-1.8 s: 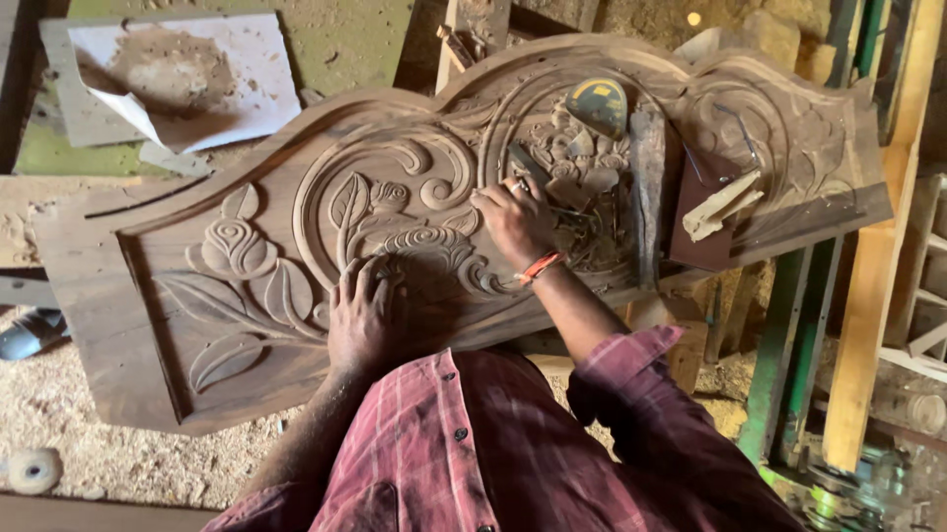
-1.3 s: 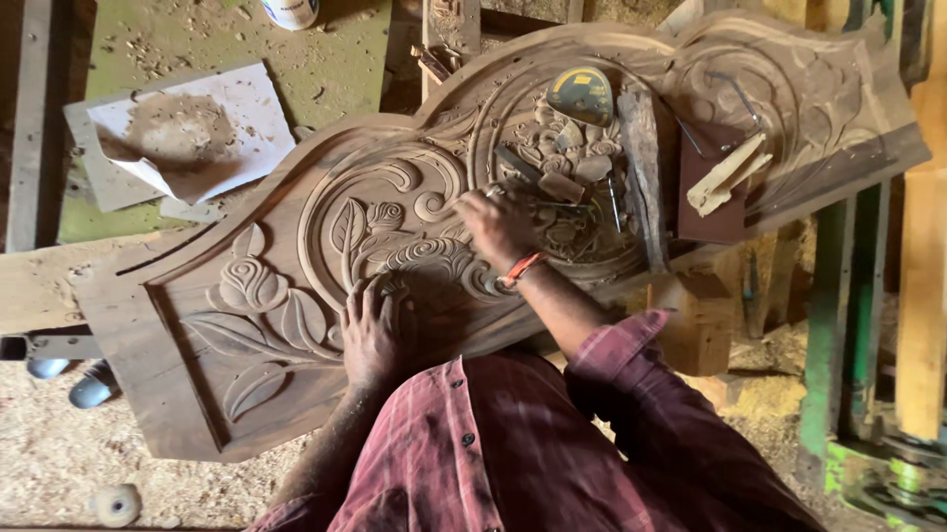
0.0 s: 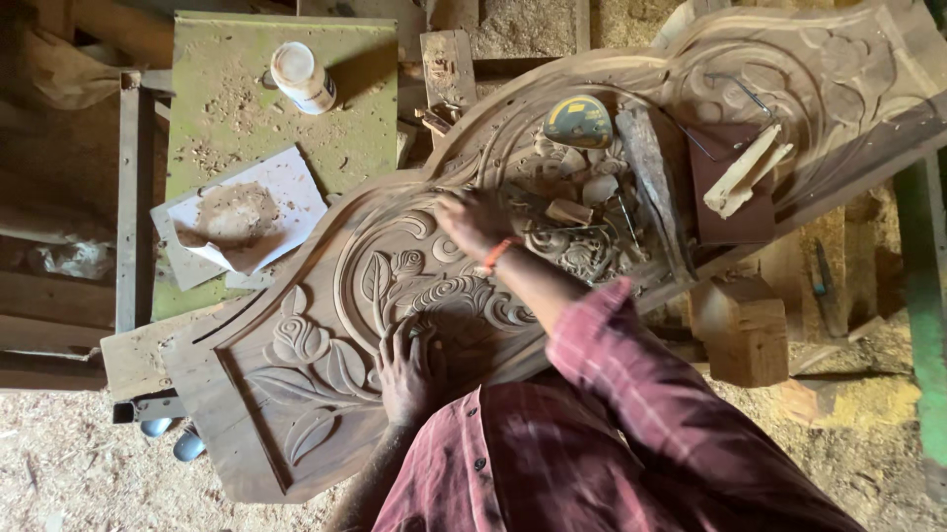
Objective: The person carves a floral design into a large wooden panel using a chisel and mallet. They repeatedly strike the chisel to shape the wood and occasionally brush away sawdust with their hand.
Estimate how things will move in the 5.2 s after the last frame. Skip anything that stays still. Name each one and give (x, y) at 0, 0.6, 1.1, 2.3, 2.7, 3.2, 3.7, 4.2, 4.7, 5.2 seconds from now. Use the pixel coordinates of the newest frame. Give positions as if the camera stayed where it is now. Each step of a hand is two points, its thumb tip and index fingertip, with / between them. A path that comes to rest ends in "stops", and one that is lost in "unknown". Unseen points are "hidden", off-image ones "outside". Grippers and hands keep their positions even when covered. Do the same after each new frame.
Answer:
long wooden mallet stick: (651, 185) (651, 185) (651, 185) (651, 185) (651, 185) (651, 185) (650, 186) (654, 191) (651, 215) (584, 267)
thin metal chisel: hidden hidden hidden hidden hidden hidden (521, 215) (533, 268) (481, 247) (467, 219)
folded pinkish-brown sandpaper piece: (448, 197) (468, 262) (445, 200) (513, 314) (519, 309) (505, 328) stops
left hand: (438, 346)/(429, 328) (439, 344)/(432, 327) (442, 348)/(435, 327) (441, 348)/(431, 331) (446, 362)/(442, 345) (499, 323)/(501, 306) (559, 237)/(559, 217) (550, 274)/(539, 261) (545, 265)/(541, 263) (520, 253)/(523, 230)
right hand: (441, 210)/(439, 208) (482, 258)/(471, 261) (435, 212)/(430, 211) (519, 303)/(514, 299) (519, 314)/(515, 309) (637, 250)/(651, 227) (651, 253)/(675, 224) (638, 256)/(670, 234) (633, 280)/(631, 283) (567, 358)/(576, 350)

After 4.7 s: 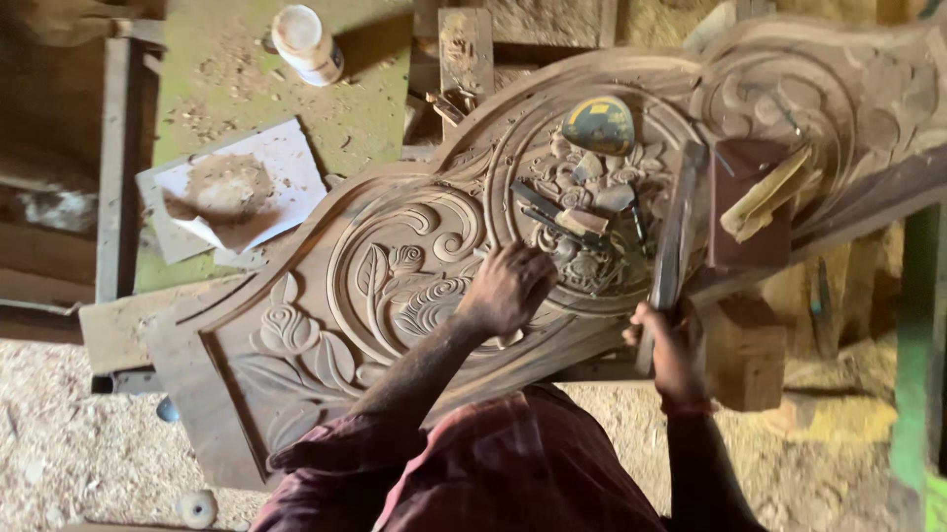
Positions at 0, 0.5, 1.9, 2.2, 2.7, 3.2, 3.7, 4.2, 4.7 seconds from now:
long wooden mallet stick: (673, 248) (587, 302) (536, 239) (549, 237) (548, 232) (569, 241) (555, 226) (567, 240) (564, 237)
thin metal chisel: (487, 253) (477, 217) (475, 204) (475, 204) (471, 206) (478, 206) stops
left hand: (552, 280)/(549, 275) (529, 263)/(535, 236) (519, 247)/(525, 235) (523, 244)/(529, 234) (525, 238)/(529, 229) (534, 243)/(539, 223) (531, 240)/(535, 230) (531, 232)/(534, 224) (532, 229)/(533, 219)
right hand: (645, 306)/(643, 306) (561, 385)/(573, 376) (497, 309)/(516, 311) (507, 304)/(521, 301) (515, 298)/(527, 298) (539, 310)/(546, 306) (517, 294)/(532, 288) (527, 296)/(546, 290) (525, 292)/(545, 286)

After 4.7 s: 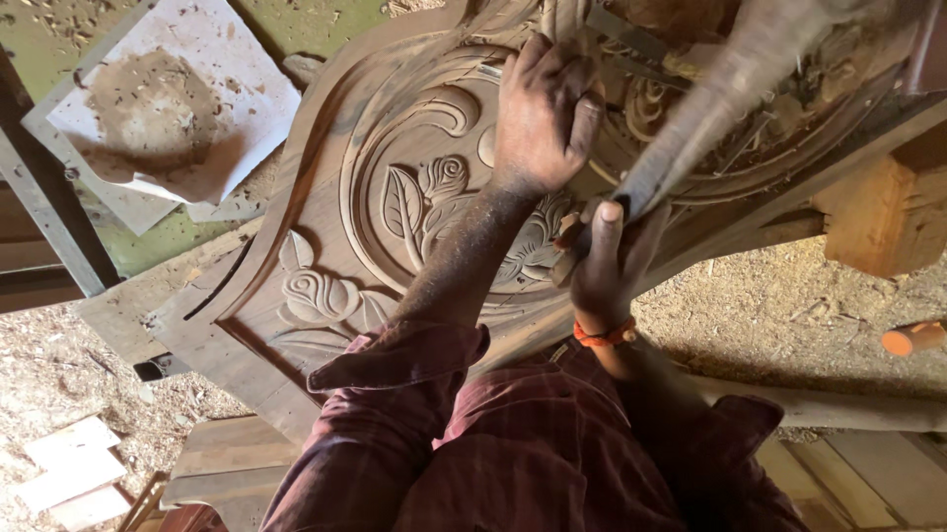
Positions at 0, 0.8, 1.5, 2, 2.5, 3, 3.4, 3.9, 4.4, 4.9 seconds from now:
long wooden mallet stick: (690, 126) (810, 139) (861, 15) outside outside outside outside stops
thin metal chisel: (494, 69) (487, 187) (482, 280) (509, 283) (502, 305) (438, 288) (438, 300) (436, 295) (386, 365) (386, 365)
yellow-backed sandpaper piece: outside outside outside outside outside outside outside outside (609, 186) (513, 137)
left hand: (590, 95)/(584, 74) (596, 271)/(589, 246) (490, 289)/(481, 283) (520, 299)/(512, 279) (531, 292)/(522, 292) (451, 310)/(428, 287) (455, 323)/(417, 313) (452, 318)/(410, 310) (449, 315)/(414, 291) (436, 318)/(395, 289)
right hand: (608, 202)/(626, 174) (714, 225)/(736, 212) (811, 137)/(854, 82) (801, 82)/(881, 3) (792, 93)/(848, 34) (815, 31)/outside (700, 57)/(716, 32) outside (592, 174)/(582, 156) (502, 157)/(518, 144)

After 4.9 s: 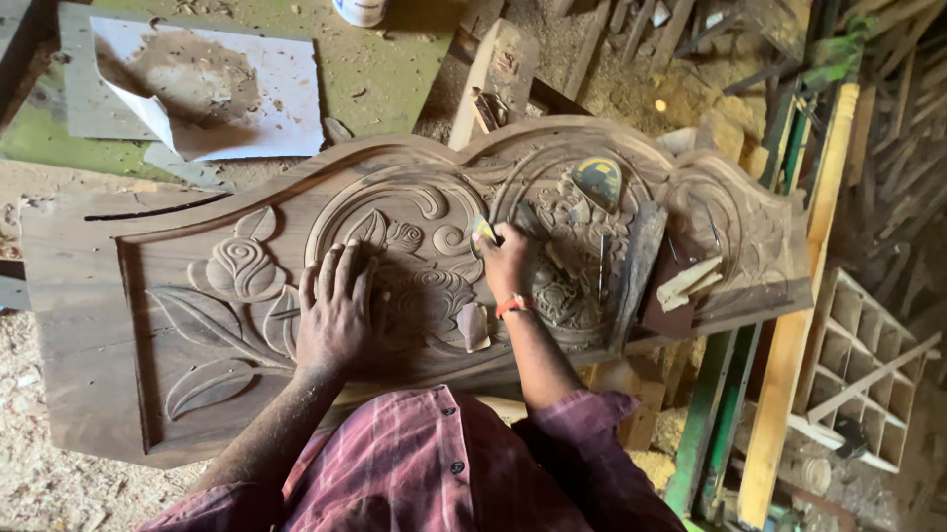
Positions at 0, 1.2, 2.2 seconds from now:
yellow-backed sandpaper piece: (484, 231) hidden (457, 149)
right hand: (477, 233)/(489, 233) (452, 188)/(461, 187) (448, 173)/(441, 183)

